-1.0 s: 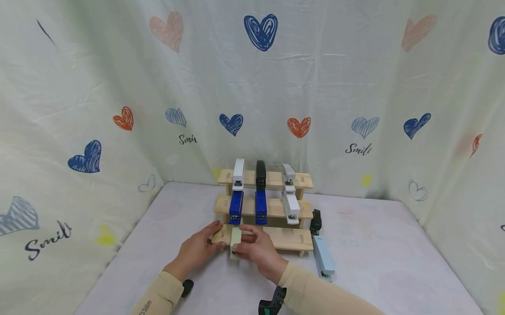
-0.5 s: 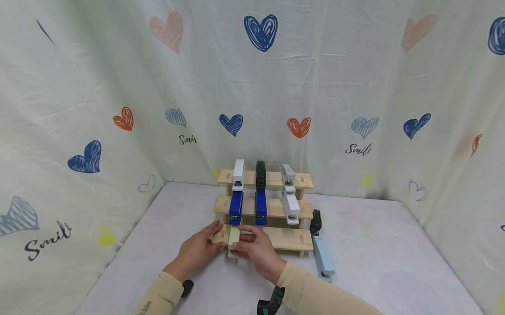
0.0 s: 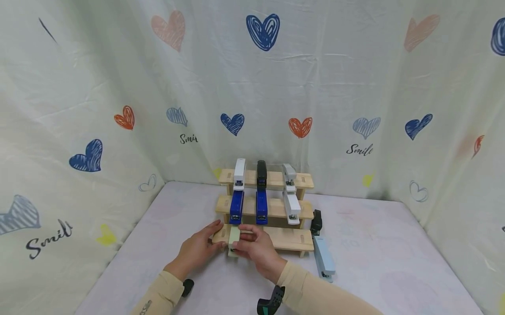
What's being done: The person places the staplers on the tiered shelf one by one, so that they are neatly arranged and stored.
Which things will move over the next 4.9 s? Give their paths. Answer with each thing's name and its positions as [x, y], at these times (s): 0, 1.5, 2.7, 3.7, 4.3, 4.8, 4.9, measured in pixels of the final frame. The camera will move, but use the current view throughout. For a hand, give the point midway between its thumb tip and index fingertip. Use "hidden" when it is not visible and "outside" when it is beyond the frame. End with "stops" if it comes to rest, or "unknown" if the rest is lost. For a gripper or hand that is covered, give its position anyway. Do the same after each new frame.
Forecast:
right hand: [232, 239] [257, 244] [324, 254] stops

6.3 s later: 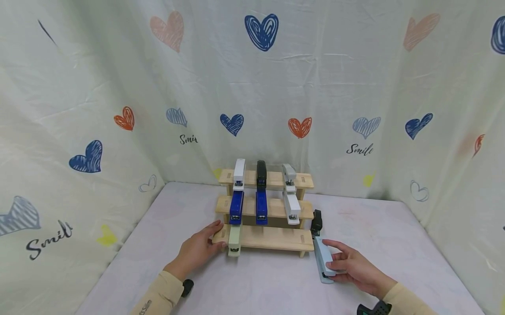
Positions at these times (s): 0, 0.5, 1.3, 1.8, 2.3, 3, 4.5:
light blue stapler: [324, 258] [330, 254] [317, 255] [289, 255] [268, 249] [262, 245] [261, 242]
right hand: [325, 256] [331, 251] [317, 252] [287, 252] [264, 243] [259, 244] [258, 240]

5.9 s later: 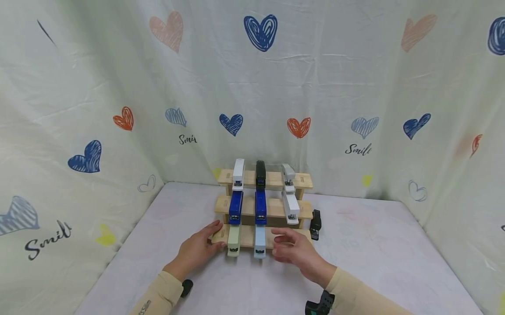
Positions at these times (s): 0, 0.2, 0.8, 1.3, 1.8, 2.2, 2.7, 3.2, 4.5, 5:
black stapler: [316, 224] [316, 224] [316, 224] [316, 224] [316, 224] [315, 225] [315, 225] [315, 224] [319, 226] [331, 232]
right hand: [270, 242] [276, 244] [308, 237] [329, 226] [326, 219] [317, 218] [314, 220] [314, 220] [321, 223] [333, 230]

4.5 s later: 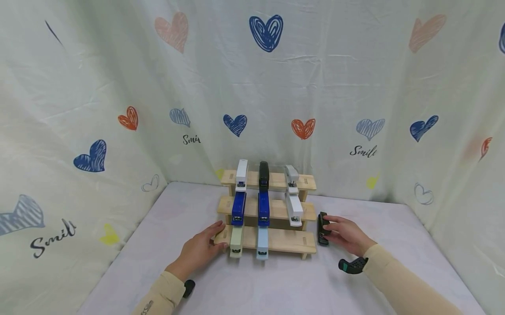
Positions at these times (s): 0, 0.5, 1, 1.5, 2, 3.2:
black stapler: [323, 228] [335, 235] [332, 242] [319, 250] [301, 250] hidden
right hand: [324, 225] [337, 232] [333, 240] [318, 248] [301, 247] unknown

